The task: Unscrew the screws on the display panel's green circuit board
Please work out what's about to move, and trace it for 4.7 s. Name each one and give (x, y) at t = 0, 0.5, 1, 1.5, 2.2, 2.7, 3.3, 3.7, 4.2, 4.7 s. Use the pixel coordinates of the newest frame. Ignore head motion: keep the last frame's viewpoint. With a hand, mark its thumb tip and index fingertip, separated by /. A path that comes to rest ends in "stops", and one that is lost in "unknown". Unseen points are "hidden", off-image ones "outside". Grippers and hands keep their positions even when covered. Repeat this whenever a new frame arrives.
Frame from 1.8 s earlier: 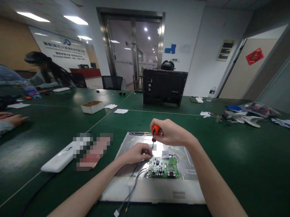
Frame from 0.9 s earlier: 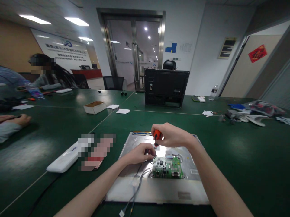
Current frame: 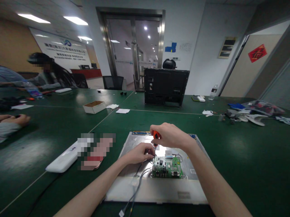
right hand: (154, 142)/(152, 137) (149, 139)/(157, 138) (154, 143)/(155, 138) (155, 143)/(155, 139) (156, 142)/(155, 138) (157, 141)/(155, 138) (155, 141)/(155, 139) stops

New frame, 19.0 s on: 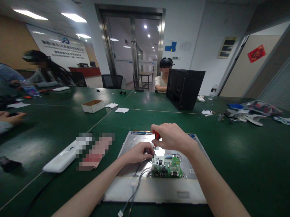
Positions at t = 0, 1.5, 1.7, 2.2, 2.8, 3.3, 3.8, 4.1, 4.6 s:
right hand: (155, 141)/(155, 136) (159, 140)/(155, 137) (155, 138)/(156, 135) (157, 138)/(155, 135) (157, 139)/(155, 135) (158, 141)/(154, 136) (158, 141)/(154, 136) (153, 135)/(158, 133) (156, 139)/(153, 135)

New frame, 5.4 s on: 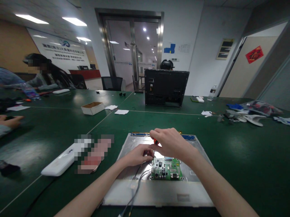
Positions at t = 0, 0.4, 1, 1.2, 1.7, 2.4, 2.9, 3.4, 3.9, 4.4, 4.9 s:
right hand: (152, 144)/(154, 141) (152, 142)/(154, 139) (153, 142)/(155, 140) (154, 145)/(155, 142) (151, 144)/(156, 141) (154, 144)/(156, 141) (152, 142)/(156, 140) (155, 142)/(155, 139) (157, 143)/(155, 141) (157, 145)/(155, 142) (157, 146)/(155, 142)

